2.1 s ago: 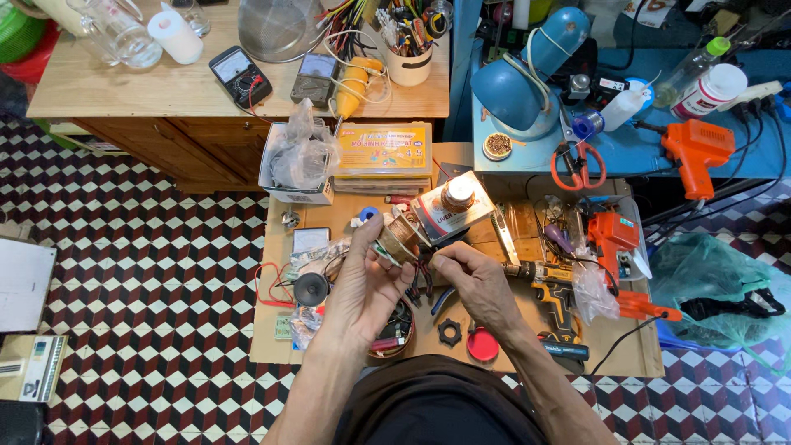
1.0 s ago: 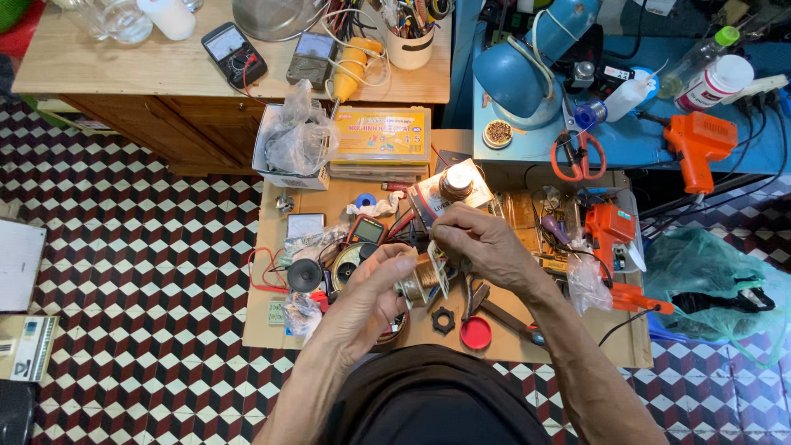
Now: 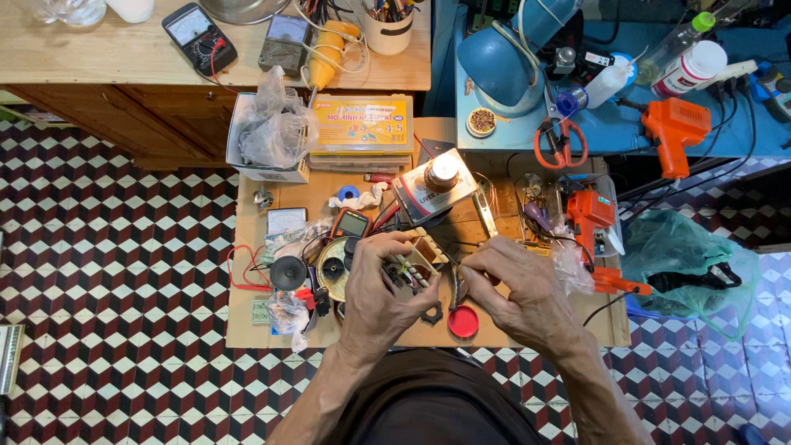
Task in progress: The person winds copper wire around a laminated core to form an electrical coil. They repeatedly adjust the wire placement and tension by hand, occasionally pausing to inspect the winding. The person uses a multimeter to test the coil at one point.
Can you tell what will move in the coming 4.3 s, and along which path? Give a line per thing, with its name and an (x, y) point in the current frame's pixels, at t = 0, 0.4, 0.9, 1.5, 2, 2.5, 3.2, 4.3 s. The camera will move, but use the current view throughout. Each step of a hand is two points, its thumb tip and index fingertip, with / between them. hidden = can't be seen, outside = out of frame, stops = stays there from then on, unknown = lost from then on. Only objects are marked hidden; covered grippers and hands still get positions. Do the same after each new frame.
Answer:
plastic bobbin with copper coil: (415, 261) (418, 259) (415, 251) (413, 236) (426, 229) (409, 220) (413, 224) (442, 270)
thin copper wire strand: (455, 263) (465, 255) (455, 261) (444, 259) (442, 251) (442, 247) (434, 238) (450, 234)
left hand: (438, 278)/(404, 245) (436, 275)/(412, 247) (439, 268)/(402, 234) (424, 238)/(396, 222) (412, 212)/(404, 214) (389, 203)/(400, 206) (391, 205)/(406, 215) (443, 289)/(427, 252)
right hand: (465, 275)/(466, 268) (477, 261)/(480, 259) (462, 272)/(463, 274) (449, 266)/(449, 268) (450, 255)/(445, 261) (459, 255)/(455, 259) (444, 243)/(436, 247) (459, 230)/(459, 231)

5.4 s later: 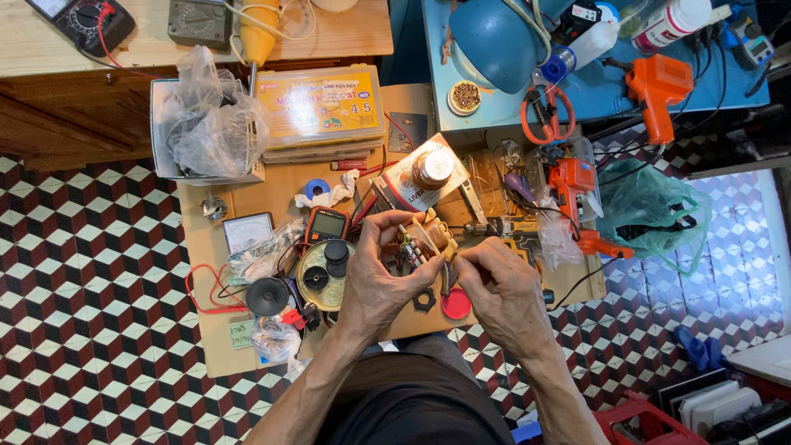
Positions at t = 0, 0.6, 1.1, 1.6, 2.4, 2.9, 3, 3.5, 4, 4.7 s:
plastic bobbin with copper coil: (425, 242) (417, 228) (406, 229) (406, 237) (407, 243) (422, 276) (423, 279) (425, 270) (418, 256) (418, 237)
thin copper wire strand: (452, 257) (443, 248) (430, 252) (428, 248) (432, 245) (434, 240) (434, 242) (445, 246) (451, 267) (451, 268)
left hand: (439, 261)/(409, 218) (427, 239)/(396, 209) (399, 224)/(380, 212) (386, 222)/(397, 219) (380, 224)/(409, 235) (417, 283)/(410, 256) (422, 294)/(412, 256) (432, 293)/(414, 249) (430, 279)/(407, 236) (430, 256)/(401, 216)
right hand: (461, 263)/(461, 262) (449, 254)/(450, 255) (436, 258)/(436, 259) (435, 252)/(428, 257) (436, 249)/(429, 251) (442, 237)/(439, 241) (444, 236)/(442, 239) (454, 245)/(453, 246) (459, 272)/(458, 272) (461, 279)/(461, 282)

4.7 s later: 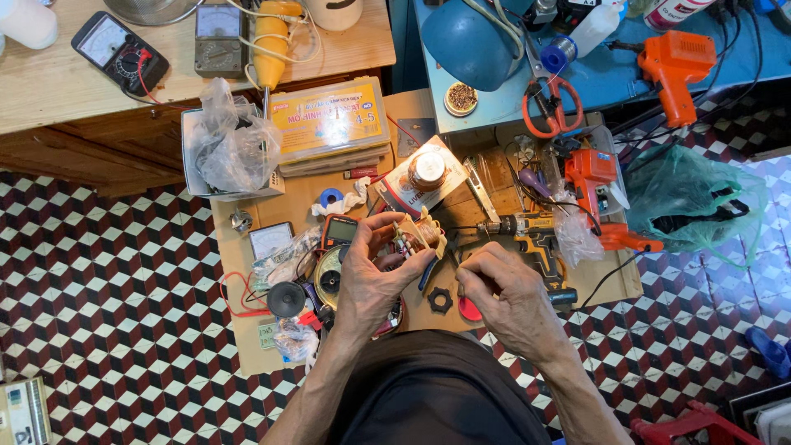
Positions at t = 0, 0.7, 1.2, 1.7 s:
left hand: (429, 255)/(402, 217) (422, 244)/(398, 216) (412, 234)/(395, 217) (392, 226)/(407, 224)
right hand: (463, 277)/(465, 279) (457, 279)/(460, 284) (452, 270)/(451, 274) (451, 261)/(446, 266)

